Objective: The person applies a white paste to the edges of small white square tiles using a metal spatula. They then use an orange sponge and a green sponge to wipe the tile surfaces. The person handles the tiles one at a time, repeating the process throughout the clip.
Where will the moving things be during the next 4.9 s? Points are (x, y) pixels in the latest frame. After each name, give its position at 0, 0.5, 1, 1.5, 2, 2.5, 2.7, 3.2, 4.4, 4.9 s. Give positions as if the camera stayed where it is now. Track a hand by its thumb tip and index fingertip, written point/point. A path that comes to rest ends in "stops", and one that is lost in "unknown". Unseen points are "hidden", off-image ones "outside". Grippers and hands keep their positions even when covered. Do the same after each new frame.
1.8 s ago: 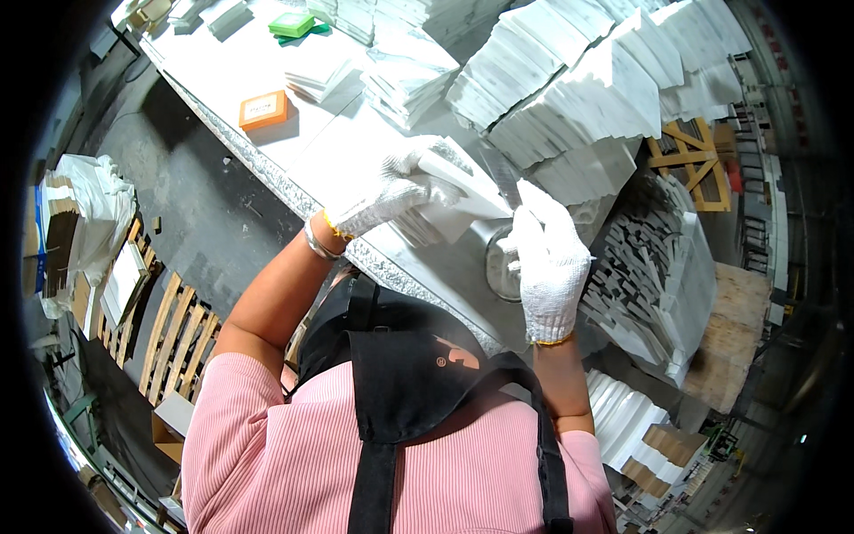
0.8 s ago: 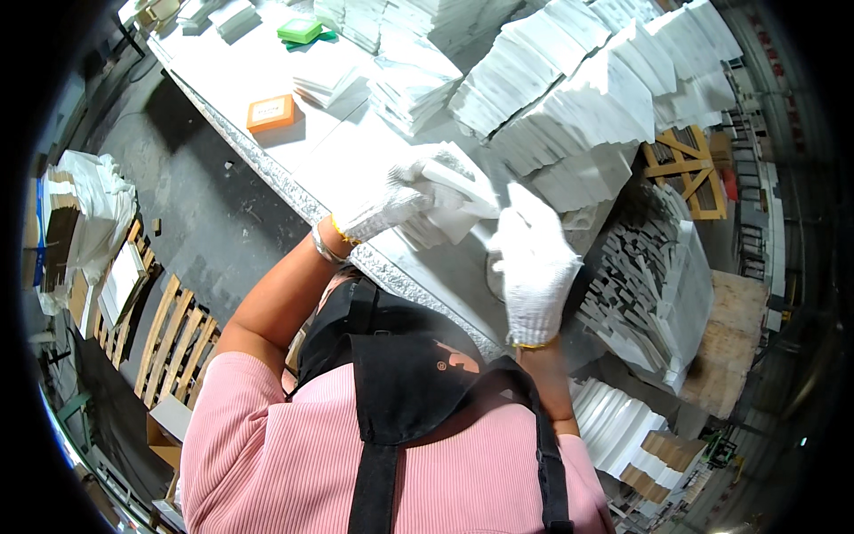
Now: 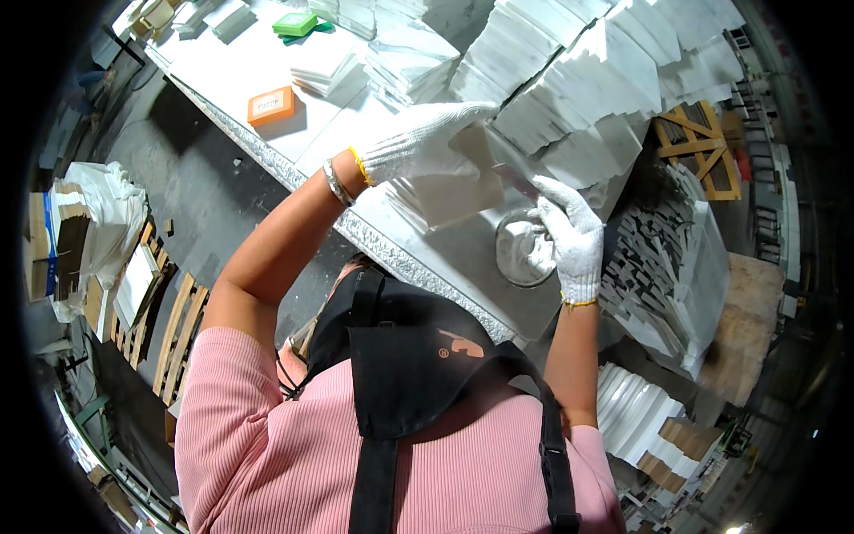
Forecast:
white square marble tile: (454, 180) (458, 177) (455, 176) (457, 175) (462, 173) (458, 176) (458, 176) (458, 176) (458, 144) (477, 250)
flat metal spatula blade: (515, 180) (478, 173) (478, 184) (484, 171) (442, 194) (443, 202) (415, 202) (363, 238) (525, 247) (529, 248)
left hand: (470, 172)/(493, 115) (452, 225)/(447, 134) (452, 224)/(441, 133) (452, 223)/(442, 133) (454, 230)/(444, 134) (413, 231)/(359, 140) (414, 237)/(366, 158) (382, 262)/(381, 256) (436, 153)/(438, 123) (449, 206)/(456, 197)
right hand: (543, 203)/(539, 180) (514, 192)/(497, 168) (503, 205)/(496, 182) (501, 199)/(499, 176) (470, 217)/(467, 192) (457, 245)/(460, 206) (437, 259)/(437, 206) (400, 276)/(395, 225) (531, 275)/(532, 267) (518, 260)/(556, 196)

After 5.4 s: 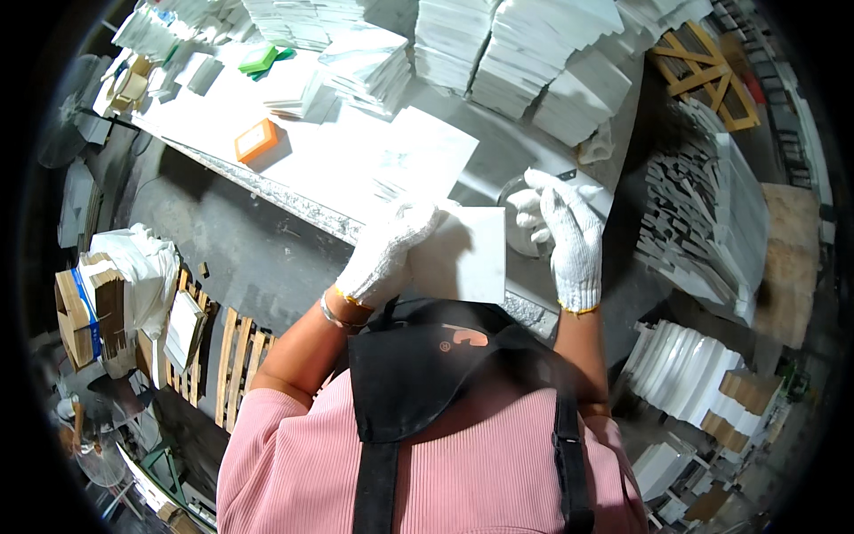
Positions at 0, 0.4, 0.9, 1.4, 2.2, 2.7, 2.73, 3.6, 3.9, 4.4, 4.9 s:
white square marble tile: (458, 254) (507, 258) (521, 256) (506, 250) (499, 241) stops
flat metal spatula blade: (541, 215) (543, 216) (543, 216) (539, 233) (545, 226) (545, 228) (546, 228) (554, 233) (554, 233) (541, 222) (545, 226)
left hand: (428, 212)/(440, 210) (485, 235)/(494, 227) (486, 261)/(489, 257) (493, 241)/(493, 230) (493, 228)/(495, 223) (495, 228)/(496, 221) (496, 228)/(497, 221) (499, 227)/(502, 223) (499, 226)/(502, 223) (494, 225)/(499, 220) (491, 225)/(497, 221)
right hand: (544, 194)/(531, 178) (523, 265)/(531, 246) (550, 247)/(549, 233) (548, 271)/(555, 249) (563, 244)/(563, 232) (563, 243)/(560, 231) (566, 243)/(562, 232) (576, 252)/(573, 238) (575, 252)/(575, 236) (563, 236)/(562, 226) (566, 243)/(561, 233)

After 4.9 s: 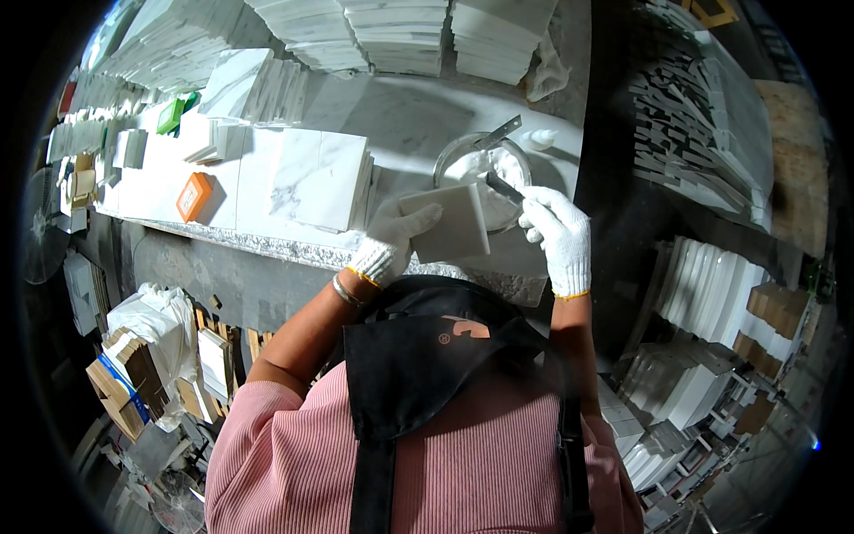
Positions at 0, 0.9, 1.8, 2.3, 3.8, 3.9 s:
flat metal spatula blade: (504, 188) (507, 198) (507, 212) (501, 189) (506, 209) (506, 209)
right hand: (530, 204)/(524, 193) (537, 217)/(532, 199) (538, 223)/(531, 209) (526, 200)/(520, 188) (538, 223)/(531, 209) (539, 224)/(532, 209)

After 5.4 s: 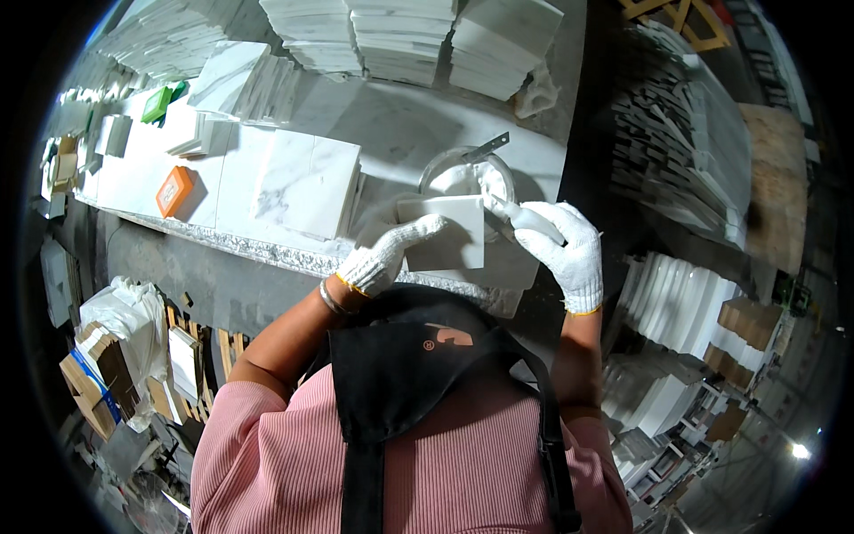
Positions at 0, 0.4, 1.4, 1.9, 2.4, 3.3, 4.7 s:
flat metal spatula blade: (500, 226) (500, 226) (500, 226) (500, 226) (496, 221) (487, 206) (487, 209)
small white squeeze bottle: (532, 222) (530, 229) (541, 214) (525, 160) stops
left hand: (439, 223)/(443, 208) (435, 226)/(442, 211) (437, 228)/(443, 213) (429, 221)/(437, 206) (424, 220)/(432, 202) (418, 225)/(419, 206) (426, 222)/(434, 209)
right hand: (521, 235)/(528, 207) (518, 238)/(525, 212) (529, 226)/(534, 203) (515, 170)/(525, 153) (515, 225)/(525, 205) (506, 215)/(500, 199) (510, 222)/(504, 207)

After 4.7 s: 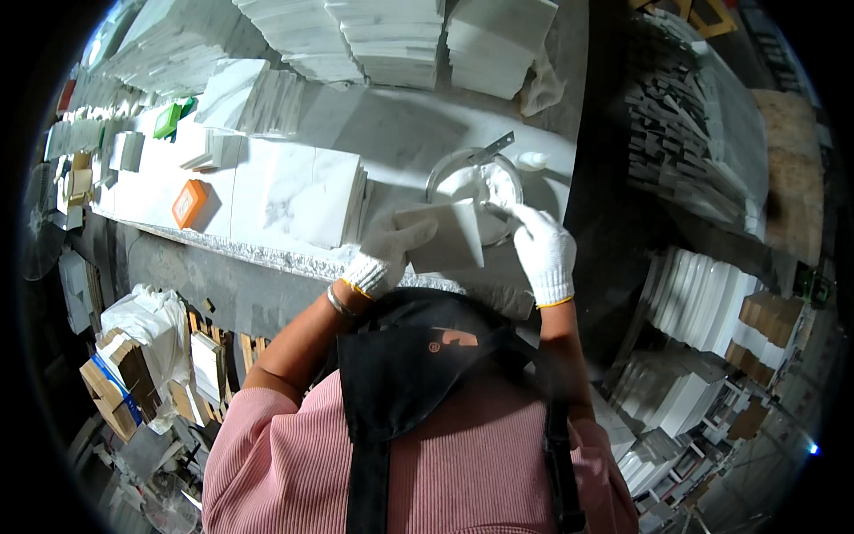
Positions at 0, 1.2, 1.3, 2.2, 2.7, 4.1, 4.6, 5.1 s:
white square marble tile: (440, 236) (458, 234) (453, 236) (449, 244) (449, 243) (443, 240) (443, 242) (441, 254)
small white squeeze bottle: (531, 160) (560, 197) (555, 209) (535, 237) (533, 237) (539, 160) (532, 163) (532, 163)
left hand: (435, 226)/(443, 213) (453, 219)/(457, 207) (448, 222)/(456, 205) (442, 232)/(453, 223) (442, 230)/(451, 218) (435, 227)/(441, 217) (436, 227)/(444, 212) (429, 253)/(438, 234)
right hand: (521, 223)/(514, 208) (551, 204)/(560, 183) (544, 215)/(552, 194) (519, 245)/(530, 220) (517, 244)/(529, 220) (527, 171)/(536, 153) (532, 219)/(541, 201) (516, 216)/(514, 203)

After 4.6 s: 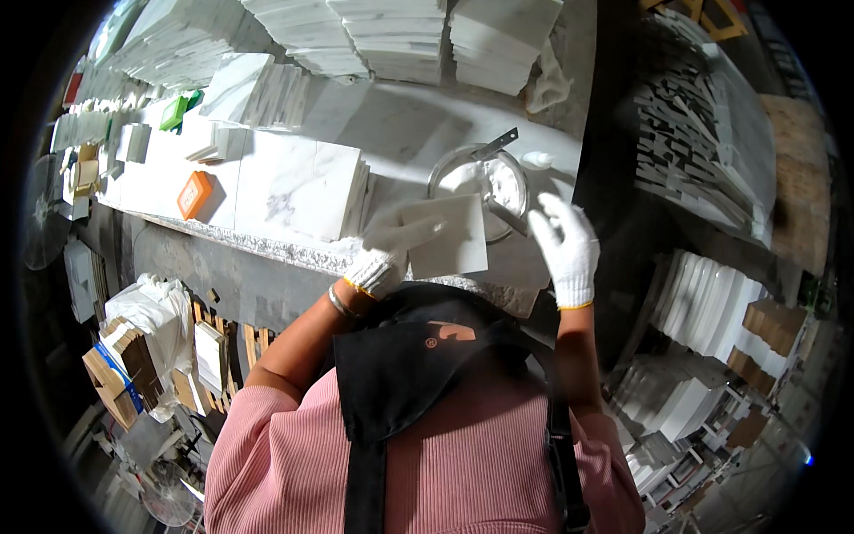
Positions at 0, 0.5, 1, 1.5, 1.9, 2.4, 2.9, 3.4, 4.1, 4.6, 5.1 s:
white square marble tile: (444, 236) (441, 248) (432, 245) (467, 250) (336, 219) (323, 196) stops
flat metal spatula blade: (507, 218) (501, 203) (494, 218) (497, 213) (500, 208) (368, 188) (347, 207) (354, 204) (351, 198) (313, 244) (306, 290)
left hand: (437, 221)/(447, 207) (430, 247)/(439, 228) (419, 226)/(430, 216) (443, 227)/(462, 229) (327, 208)/(348, 162) (316, 183)/(303, 110) (341, 250)/(301, 166) (342, 247)/(301, 166) (343, 245)/(302, 165) (344, 243)/(300, 164) (362, 294)/(346, 268)
right hand: (536, 216)/(546, 198) (520, 213)/(519, 200) (517, 224)/(514, 207) (529, 224)/(530, 201) (533, 215)/(530, 203) (433, 181)/(424, 159) (421, 212)/(399, 185) (424, 218)/(405, 189) (417, 208)/(406, 179) (377, 248)/(360, 223) (374, 299)/(348, 262)

